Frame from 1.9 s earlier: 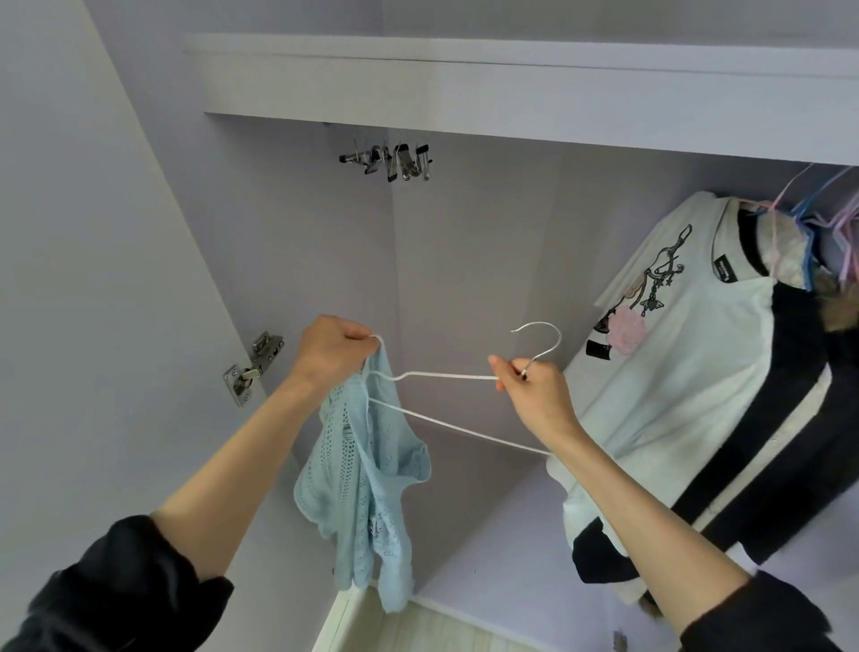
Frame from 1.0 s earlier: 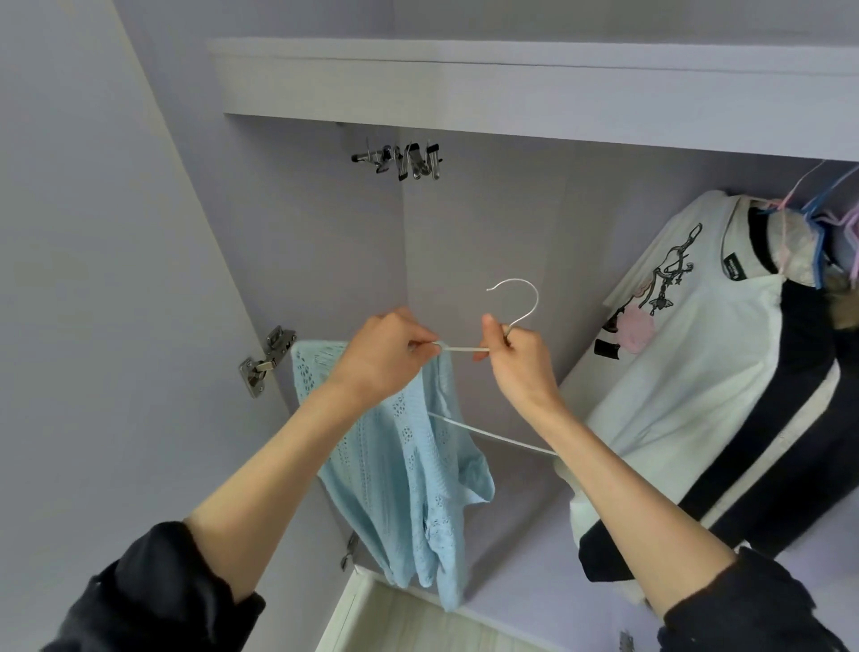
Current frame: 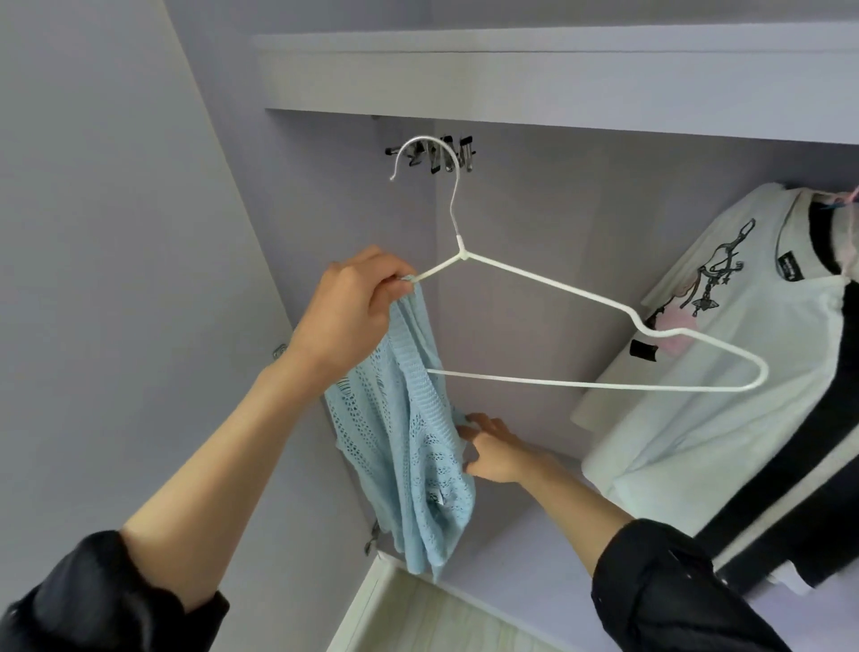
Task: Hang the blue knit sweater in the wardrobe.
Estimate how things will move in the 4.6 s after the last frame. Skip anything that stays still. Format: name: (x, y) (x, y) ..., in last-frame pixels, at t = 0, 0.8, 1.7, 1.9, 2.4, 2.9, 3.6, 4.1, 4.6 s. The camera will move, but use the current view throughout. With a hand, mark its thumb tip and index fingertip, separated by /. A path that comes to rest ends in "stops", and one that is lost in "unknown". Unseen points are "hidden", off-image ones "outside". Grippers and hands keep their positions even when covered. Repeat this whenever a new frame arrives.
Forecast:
light blue knit sweater: (403, 430) (446, 457) (385, 474) (378, 463) (398, 468) (437, 474) (442, 459) (473, 463) (479, 476)
white wire hanger: (476, 302) (432, 356) (476, 352) (474, 332) (405, 340) (433, 353) (449, 331) (481, 340) (471, 350)
left hand: (396, 275)/(409, 278) (375, 341)/(383, 345) (413, 334)/(422, 337) (408, 312)/(417, 316) (338, 327)/(350, 330) (376, 331)/(384, 335) (382, 309)/(393, 308) (385, 342)/(394, 332) (372, 348)/(387, 353)
right hand: (461, 466)/(447, 426) (600, 388)/(603, 390) (491, 424)/(489, 422) (453, 487)/(443, 444) (543, 451)/(548, 450) (593, 384)/(594, 393) (556, 339)/(577, 363) (591, 338)/(603, 359) (620, 354)/(613, 371)

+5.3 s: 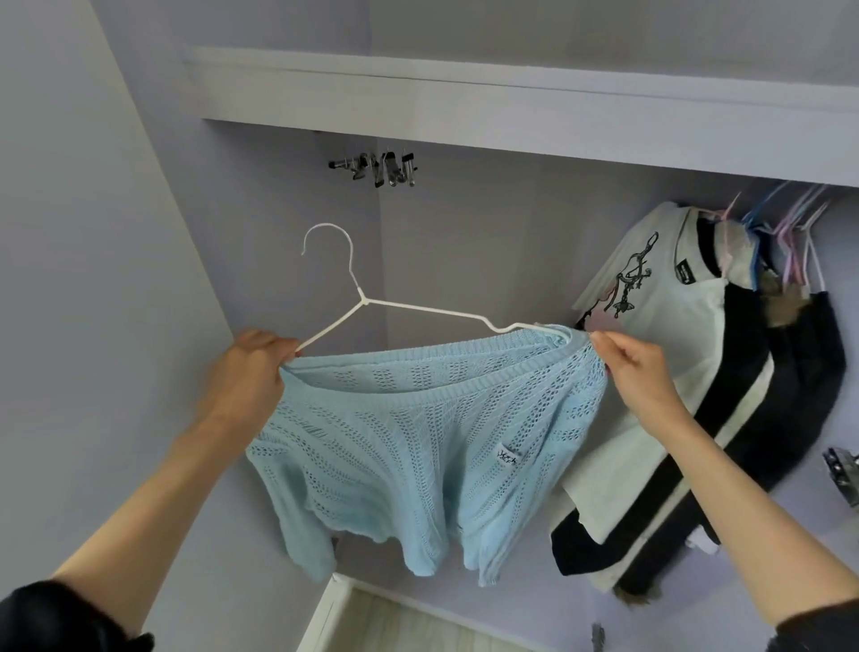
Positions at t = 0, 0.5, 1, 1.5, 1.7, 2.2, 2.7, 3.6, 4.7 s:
light blue knit sweater: (423, 450) (432, 466) (411, 474) (431, 464) (428, 478) (474, 507) (580, 446) (619, 342) (627, 374)
white wire hanger: (373, 329) (395, 353) (405, 351) (415, 351) (425, 363) (487, 381) (604, 290) (690, 239) (729, 224)
left hand: (256, 368)/(289, 355) (297, 372)/(317, 373) (295, 364)/(323, 357) (305, 360)/(331, 359) (313, 363)/(341, 361) (401, 390)/(417, 367) (487, 275)/(550, 217) (495, 217)/(577, 124) (628, 484)/(654, 476)
right hand: (590, 335)/(586, 363) (575, 331)/(579, 351) (562, 363)/(552, 362) (551, 368)/(538, 360) (528, 391)/(519, 367) (540, 401)/(527, 407) (596, 347)/(582, 321) (665, 269)/(665, 252) (766, 536)/(733, 516)

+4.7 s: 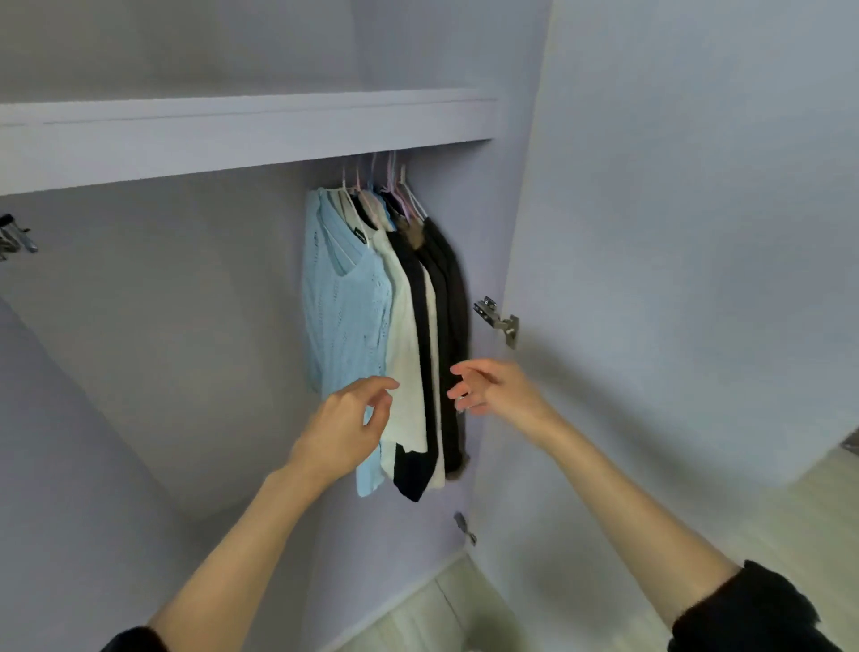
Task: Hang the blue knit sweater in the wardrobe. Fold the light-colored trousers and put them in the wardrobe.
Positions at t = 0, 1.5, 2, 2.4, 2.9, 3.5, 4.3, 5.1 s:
left hand: (385, 394)/(399, 379) outside outside unknown

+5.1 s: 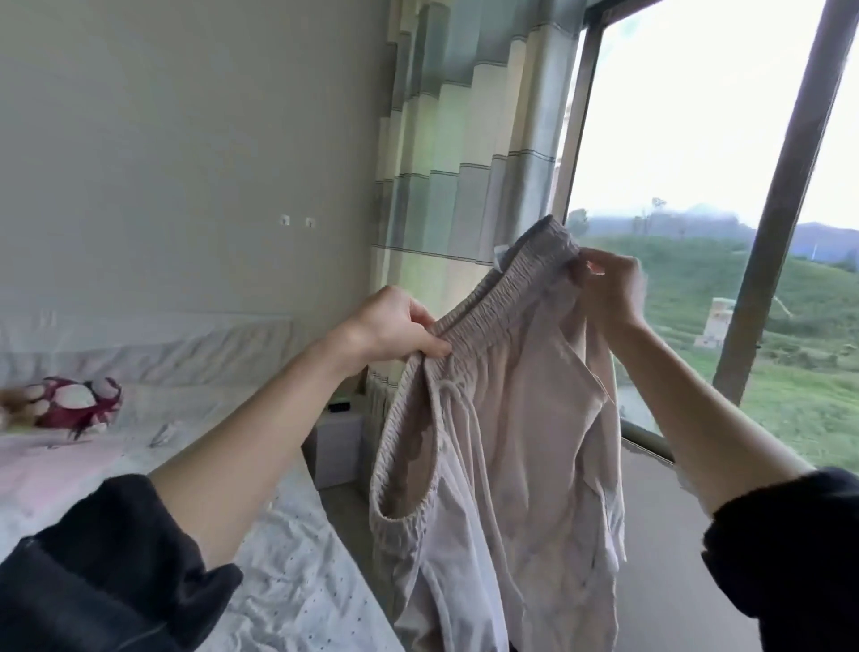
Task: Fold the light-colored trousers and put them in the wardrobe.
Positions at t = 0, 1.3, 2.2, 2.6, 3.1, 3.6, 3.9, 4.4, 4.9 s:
light beige trousers: (510, 457) outside outside outside outside outside outside outside outside
left hand: (451, 353)/(444, 347) outside outside outside outside outside outside outside outside
right hand: (573, 261)/(566, 252) outside outside outside outside outside outside outside outside

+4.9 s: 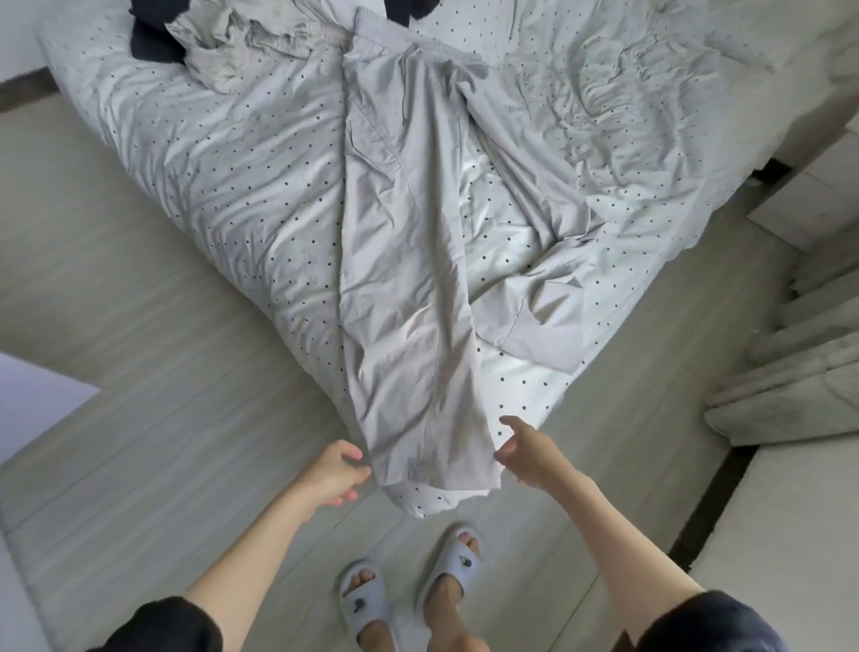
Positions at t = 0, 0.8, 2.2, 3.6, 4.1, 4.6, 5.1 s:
light beige trousers: (443, 235) (487, 216) (544, 207) (495, 268) (458, 249) stops
left hand: (369, 469)/(363, 456) (519, 314)/(513, 312) (619, 371)/(588, 368) (551, 477)/(549, 482) (478, 453)/(478, 448) (366, 381)/(341, 386) (355, 359)/(353, 369)
right hand: (502, 450)/(498, 416) (593, 306)/(582, 310) (750, 352)/(753, 351) (699, 458)/(708, 463) (595, 400)/(579, 389) (462, 377)/(449, 350) (431, 392)/(439, 343)

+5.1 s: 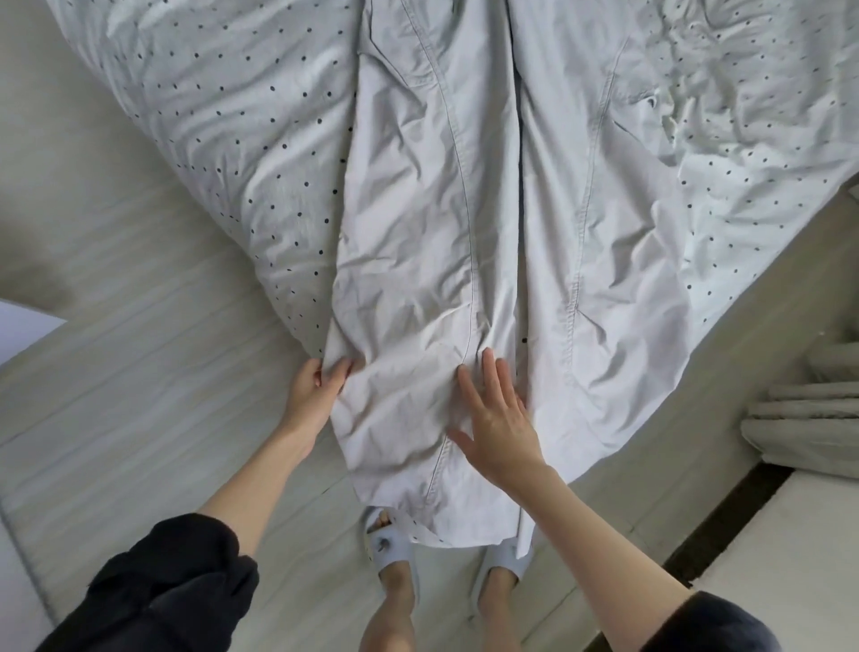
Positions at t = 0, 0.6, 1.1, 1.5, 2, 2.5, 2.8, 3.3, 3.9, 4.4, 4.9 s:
light beige trousers: (503, 229) (559, 234) (596, 253) (576, 271) (583, 278) (577, 218) (562, 177) (591, 148) (572, 122) (569, 111) (588, 105)
left hand: (349, 360)/(345, 374) (498, 406)/(485, 426) (677, 441)/(702, 444) (546, 445)/(545, 398) (571, 495)/(574, 457) (579, 278)/(578, 255) (547, 181)/(549, 155) (616, 114)/(617, 79) (571, 59)/(557, 51) (571, 23)/outside (569, 90)/(556, 43)
right hand: (446, 422)/(465, 356) (566, 438)/(543, 432) (712, 462)/(687, 477) (639, 447)/(661, 462) (671, 495)/(700, 513) (689, 273)/(670, 274) (600, 136)/(587, 151) (686, 88)/(694, 90) outside/(634, 31) outside/(653, 4) (648, 102)/(659, 109)

